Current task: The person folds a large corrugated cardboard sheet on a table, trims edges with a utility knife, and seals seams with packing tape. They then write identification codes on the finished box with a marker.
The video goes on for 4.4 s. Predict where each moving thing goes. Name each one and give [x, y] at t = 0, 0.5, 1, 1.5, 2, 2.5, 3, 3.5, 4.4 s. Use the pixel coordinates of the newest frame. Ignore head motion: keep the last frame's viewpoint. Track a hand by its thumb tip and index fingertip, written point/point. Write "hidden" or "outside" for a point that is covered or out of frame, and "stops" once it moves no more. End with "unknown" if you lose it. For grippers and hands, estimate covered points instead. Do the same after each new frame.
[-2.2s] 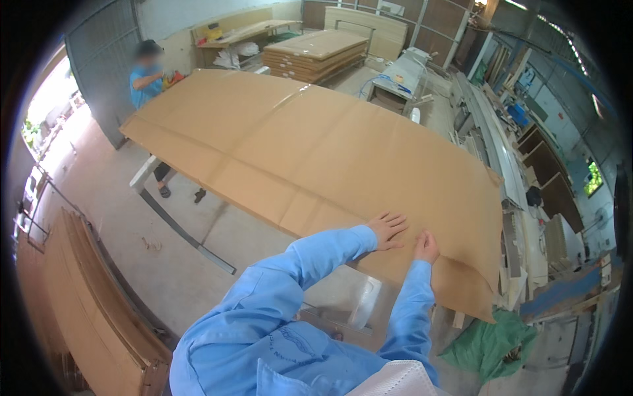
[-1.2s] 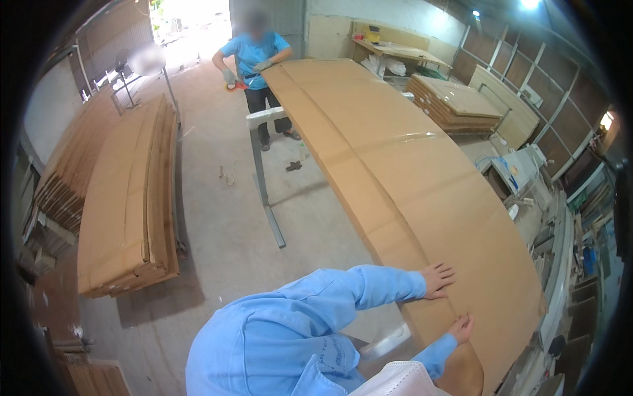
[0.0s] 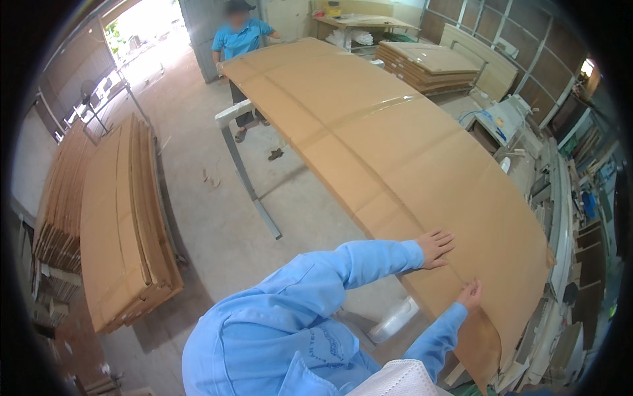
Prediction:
right hand: [473, 283]/[476, 277] [473, 283]/[476, 277] [473, 283]/[475, 277] [473, 283]/[476, 277] [473, 283]/[476, 277] [471, 283]/[474, 278] [462, 275]/[465, 272] [465, 273]/[467, 269] [464, 269]/[467, 265]

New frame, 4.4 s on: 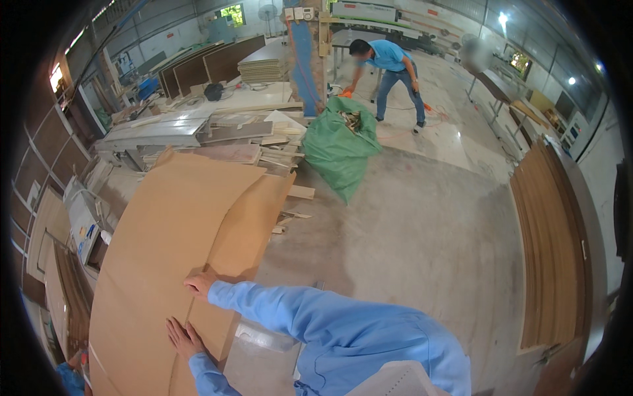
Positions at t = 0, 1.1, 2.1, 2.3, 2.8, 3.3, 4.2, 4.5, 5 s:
left hand: [187, 325]/[171, 318] [187, 325]/[170, 319] [194, 329]/[178, 324] [178, 349]/[168, 344] [188, 347]/[177, 341] [187, 346]/[177, 339] [184, 355]/[171, 345] stops
right hand: [189, 287]/[185, 284] [189, 288]/[186, 285] [197, 279]/[196, 276] [163, 309]/[165, 305] [129, 294]/[130, 294] [226, 353]/[233, 357] [242, 339]/[245, 337] [235, 337]/[237, 334] [222, 328]/[223, 323]

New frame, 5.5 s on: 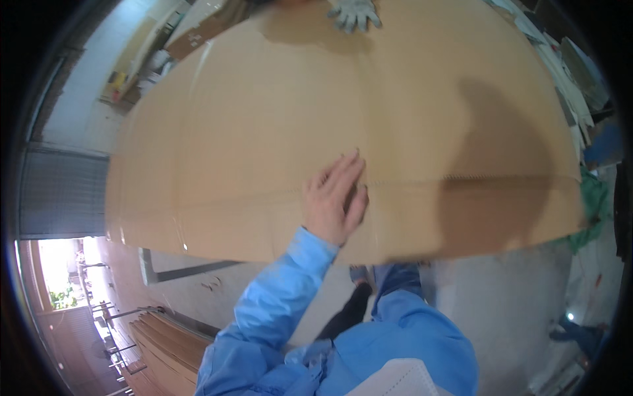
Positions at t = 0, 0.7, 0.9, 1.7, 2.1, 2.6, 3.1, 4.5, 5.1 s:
large cardboard sheet: [307, 139] [307, 139] [307, 139] [307, 139] [307, 139] [307, 139] [366, 108] [411, 113] [404, 131]
orange tape dispenser: hidden [440, 345] [493, 141] [361, 4] outside [481, 21] stops
left hand: [360, 190]/[360, 161] [367, 188]/[367, 162] [367, 185]/[366, 161] [362, 187]/[363, 167] [357, 186]/[360, 167] [350, 178]/[353, 157] [514, 186]/[519, 153] [564, 194]/[566, 174] [567, 231]/[567, 214]
right hand: [377, 205]/[384, 198] [443, 377]/[451, 351] [552, 95]/[514, 101] outside outside [470, 176]/[489, 149] [540, 208]/[554, 189] [558, 201]/[559, 186] [536, 186]/[529, 181]

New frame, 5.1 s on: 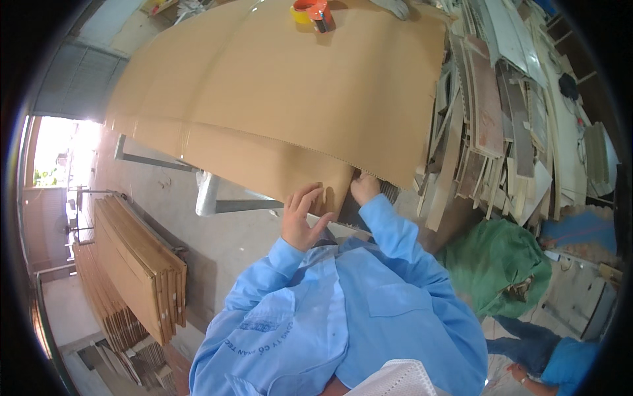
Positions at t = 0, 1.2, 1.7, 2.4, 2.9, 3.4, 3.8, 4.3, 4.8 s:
large cardboard sheet: [277, 99] [267, 91] [256, 91] [249, 88] [255, 81] [254, 81] [253, 113] stops
left hand: [329, 215]/[322, 190] [341, 212]/[338, 176] [330, 203]/[325, 162] [330, 199]/[320, 159] [330, 137]/[324, 107] [330, 137]/[325, 105] [342, 162]/[356, 142] [336, 213]/[346, 165] [329, 218]/[346, 170]
right hand: [350, 169]/[348, 164] [339, 140]/[329, 139] [331, 156]/[318, 157] [360, 141]/[362, 138] [335, 111]/[339, 112] [346, 93]/[352, 90] [341, 218]/[349, 196] [337, 216]/[340, 211] [406, 208]/[393, 208]

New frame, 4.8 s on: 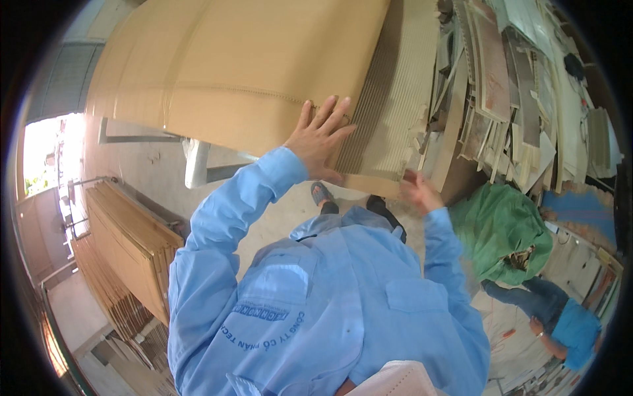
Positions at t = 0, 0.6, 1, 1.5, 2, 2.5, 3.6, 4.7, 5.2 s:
large cardboard sheet: [242, 69] [239, 68] [233, 72] [232, 70] [234, 69] [216, 71] [229, 45] [246, 22] [228, 41]
left hand: [335, 180]/[353, 126] [335, 169]/[353, 130] [326, 193]/[332, 175] [333, 177]/[335, 171] [335, 173]/[334, 163] [349, 179]/[342, 163] [306, 150]/[308, 148] [301, 139]/[304, 137] [303, 146]/[304, 152]
right hand: [417, 168]/[401, 168] [375, 180]/[373, 178] [390, 181]/[389, 176] [391, 181]/[390, 180] [367, 182]/[380, 152] [333, 174]/[347, 132] [392, 233]/[393, 228] [518, 339]/[519, 331] [520, 346]/[522, 341]

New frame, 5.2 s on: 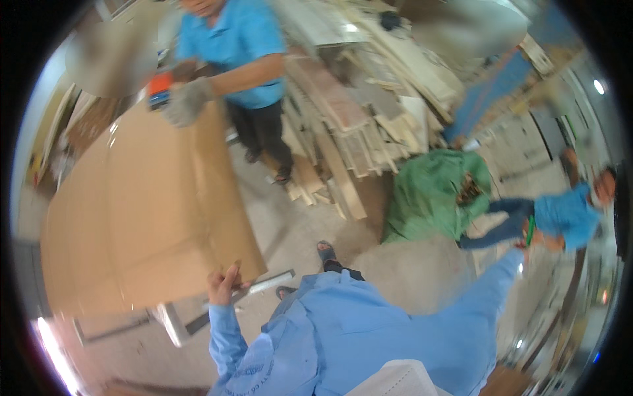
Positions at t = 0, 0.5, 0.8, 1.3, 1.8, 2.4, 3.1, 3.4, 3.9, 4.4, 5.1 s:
large cardboard sheet: [139, 218] [125, 242] [124, 251] [126, 246] [136, 233] [136, 246] [129, 249] [120, 235] stops
green utility knife: [530, 232] [532, 199] hidden hidden hidden hidden hidden hidden hidden hidden hidden
left hand: [234, 266]/[238, 269] [238, 263]/[244, 265] [241, 261]/[245, 267] [176, 242]/[168, 229] [209, 232]/[210, 210] [218, 232]/[207, 204] [222, 231]/[214, 206] [221, 229]/[214, 206] [219, 227]/[215, 207] [216, 224]/[212, 204] [202, 210]/[187, 189]
right hand: [530, 233]/[528, 229] [514, 193]/[515, 187] [328, 246]/[325, 241] [267, 256]/[260, 254] [266, 258]/[262, 249] [270, 231]/[257, 237] [287, 242]/[257, 249] [309, 226]/[294, 230] [323, 257]/[316, 261] [329, 269]/[326, 272] [369, 302]/[367, 301]

